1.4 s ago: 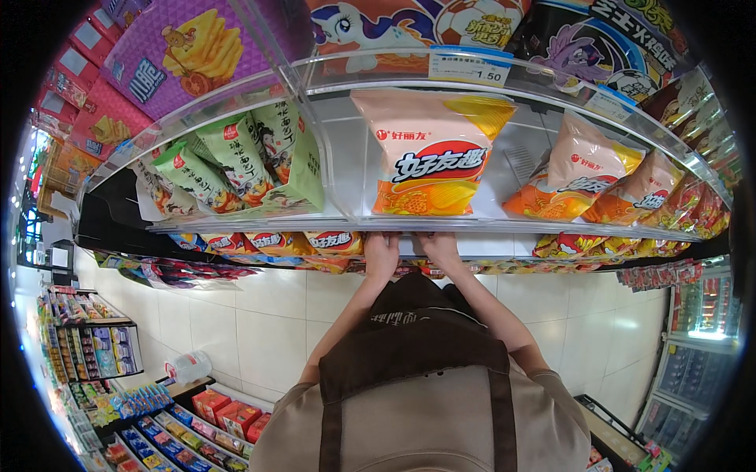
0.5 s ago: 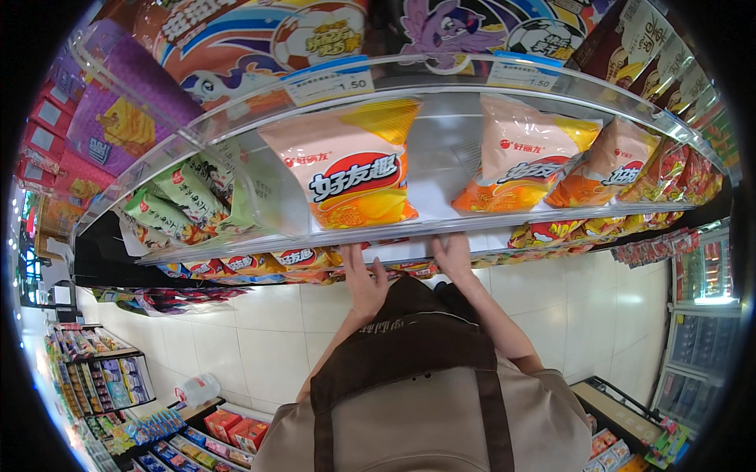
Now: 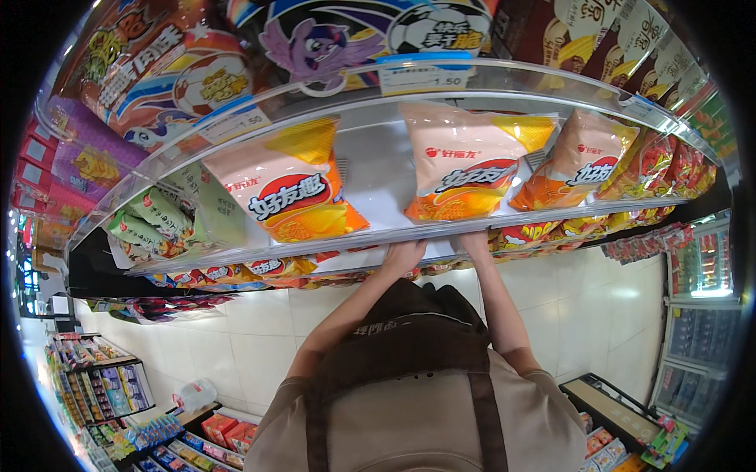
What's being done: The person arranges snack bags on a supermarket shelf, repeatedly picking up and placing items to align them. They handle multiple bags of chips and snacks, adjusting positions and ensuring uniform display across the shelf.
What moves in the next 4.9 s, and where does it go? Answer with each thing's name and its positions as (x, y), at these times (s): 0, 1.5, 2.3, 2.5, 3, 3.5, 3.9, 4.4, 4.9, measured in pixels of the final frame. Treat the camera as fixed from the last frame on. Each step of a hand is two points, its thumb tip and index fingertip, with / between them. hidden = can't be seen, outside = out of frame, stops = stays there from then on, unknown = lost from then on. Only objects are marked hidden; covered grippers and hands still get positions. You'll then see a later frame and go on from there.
dark red potato snack bag: hidden (365, 262) (338, 259) stops
left hand: (424, 240)/(420, 229) (362, 278)/(344, 258) (339, 268)/(324, 253) (339, 269)/(325, 254) (337, 272)/(321, 256) (336, 274)/(319, 256) (332, 290)/(315, 264) (366, 305)/(372, 295) (459, 277)/(462, 260)
right hand: (454, 223)/(457, 212) (395, 272)/(405, 247) (372, 264)/(382, 245) (371, 267)/(381, 247) (367, 270)/(376, 250) (368, 271)/(377, 249) (369, 273)/(380, 246) (404, 274)/(414, 252) (512, 266)/(515, 255)

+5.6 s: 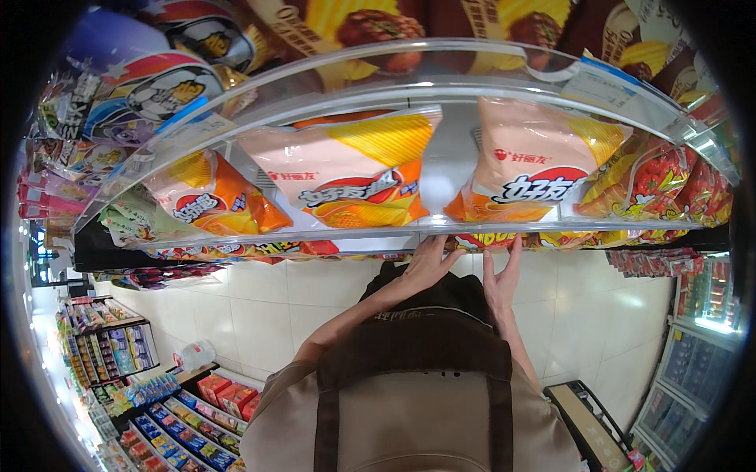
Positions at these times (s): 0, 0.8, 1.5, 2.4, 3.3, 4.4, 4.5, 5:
left hand: (460, 253)/(450, 232) (364, 227)/(359, 220) (383, 218)/(375, 203) (401, 232)/(398, 216) (466, 230)/(461, 214) (369, 239)/(361, 228) stops
right hand: (488, 252)/(518, 233) (397, 227)/(400, 216) (393, 223)/(390, 207) (431, 237)/(433, 221) (496, 230)/(511, 217) (414, 240)/(427, 224) (410, 240)/(423, 224) (398, 233)/(407, 221)

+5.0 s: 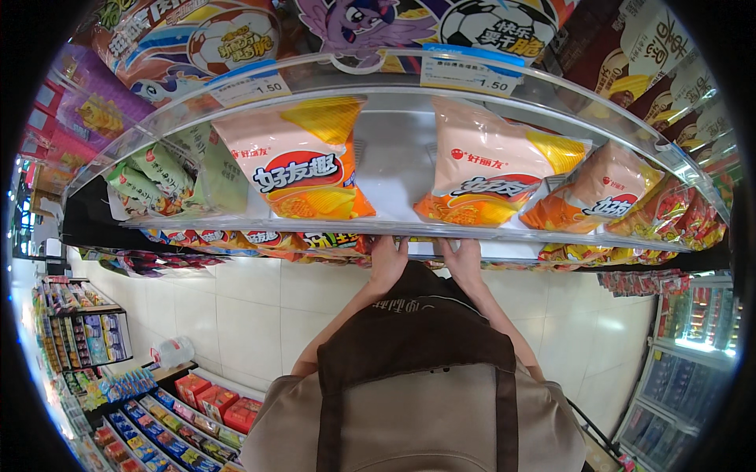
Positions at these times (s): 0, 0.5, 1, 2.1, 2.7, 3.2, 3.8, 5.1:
red Ridge chip bag: hidden hidden hidden hidden hidden (514, 254) (464, 256) (420, 247)
left hand: (406, 239)/(394, 228) (402, 237)/(391, 225) (404, 244)/(387, 224) (483, 216)/(478, 207) (479, 229)/(471, 223) (483, 249)/(469, 231) (439, 278)/(424, 240) (406, 259)/(383, 234)
right hand: (440, 240)/(449, 229) (438, 238)/(443, 225) (448, 244)/(458, 228) (510, 222)/(523, 206) (515, 235)/(519, 227) (516, 250)/(522, 237) (471, 277)/(486, 255) (435, 256)/(446, 238)

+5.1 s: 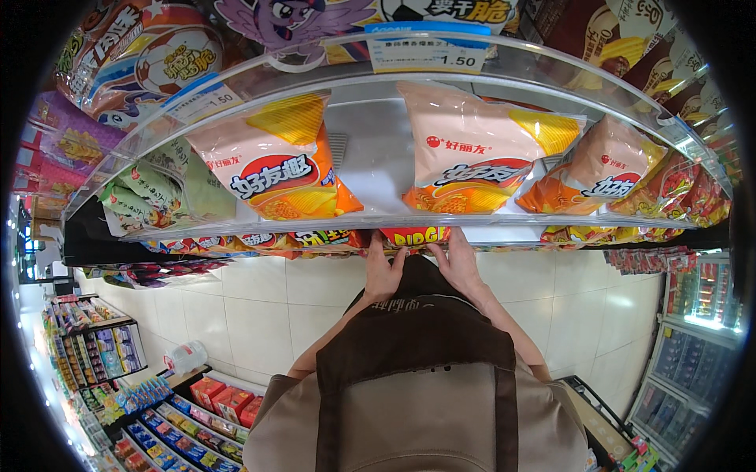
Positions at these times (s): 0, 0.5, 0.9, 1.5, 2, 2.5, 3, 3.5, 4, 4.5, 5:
yellow Ridge chip bag: (574, 235) (574, 235) (574, 235) (574, 235) (574, 235) (571, 236) (555, 232) (497, 228) hidden hidden hidden
left hand: (404, 249)/(380, 225) (398, 264)/(376, 233) (393, 276)/(392, 257) (424, 287)/(430, 271) (505, 269)/(508, 255) (545, 247)/(539, 227) (533, 243)/(525, 229) (477, 229)/(468, 218) (467, 221)/(455, 210) (489, 223)/(482, 205) (489, 222)/(477, 203)
right hand: (433, 245)/(443, 225) (429, 247)/(442, 222) (427, 247)/(441, 221) (451, 256)/(472, 227) (543, 260)/(547, 244) (579, 251)/(584, 245) (562, 249)/(568, 240) (517, 232)/(520, 219) (501, 218)/(503, 206) (500, 218)/(502, 208) (497, 222)/(498, 210)

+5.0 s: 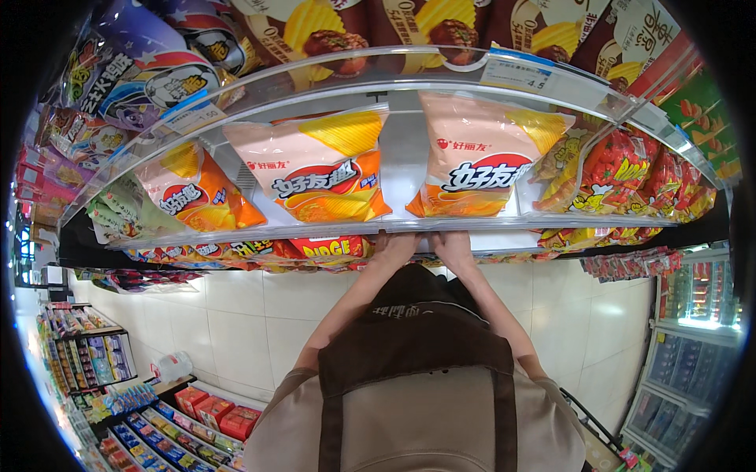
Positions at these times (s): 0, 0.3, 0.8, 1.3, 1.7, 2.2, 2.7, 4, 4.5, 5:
yellow Ridge chip bag: hidden hidden hidden hidden (513, 239) (472, 245) (422, 245) hidden hidden hidden
left hand: (426, 233)/(416, 214) (428, 235)/(419, 215) (482, 255)/(479, 230) (500, 235)/(495, 226) (494, 234)/(486, 224) (452, 253)/(442, 232) (407, 255)/(390, 233) (396, 234)/(389, 224) (397, 237)/(384, 221) (412, 257)/(402, 238)
right hand: (434, 233)/(435, 220) (441, 236)/(441, 222) (520, 241)/(537, 228) (528, 232)/(537, 220) (526, 234)/(530, 226) (490, 248)/(500, 231) (445, 246)/(456, 225) (434, 234)/(436, 221) (429, 233)/(441, 214) (478, 236)/(489, 218)

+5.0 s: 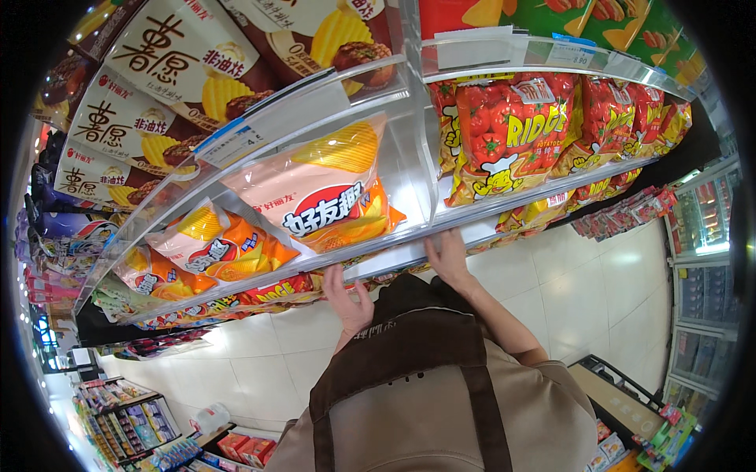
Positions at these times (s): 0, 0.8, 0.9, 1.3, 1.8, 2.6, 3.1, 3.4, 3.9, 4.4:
yellow Ridge chip bag: hidden hidden hidden hidden (442, 244) (377, 260) (372, 254) stops
left hand: (359, 280)/(342, 266) (435, 214)/(429, 211) (433, 214)/(427, 211) (432, 223)/(427, 217) (432, 249)/(414, 231) (369, 283)/(345, 263) (367, 274)/(337, 254) (367, 274)/(339, 253) (364, 275)/(336, 254) (364, 291)/(344, 276)
right hand: (427, 240)/(434, 220) (465, 211)/(467, 206) (463, 213)/(465, 207) (464, 212)/(467, 208) (457, 234)/(463, 222) (388, 276)/(398, 243) (380, 266)/(394, 245) (379, 267)/(393, 244) (379, 272)/(390, 244) (379, 273)/(383, 251)

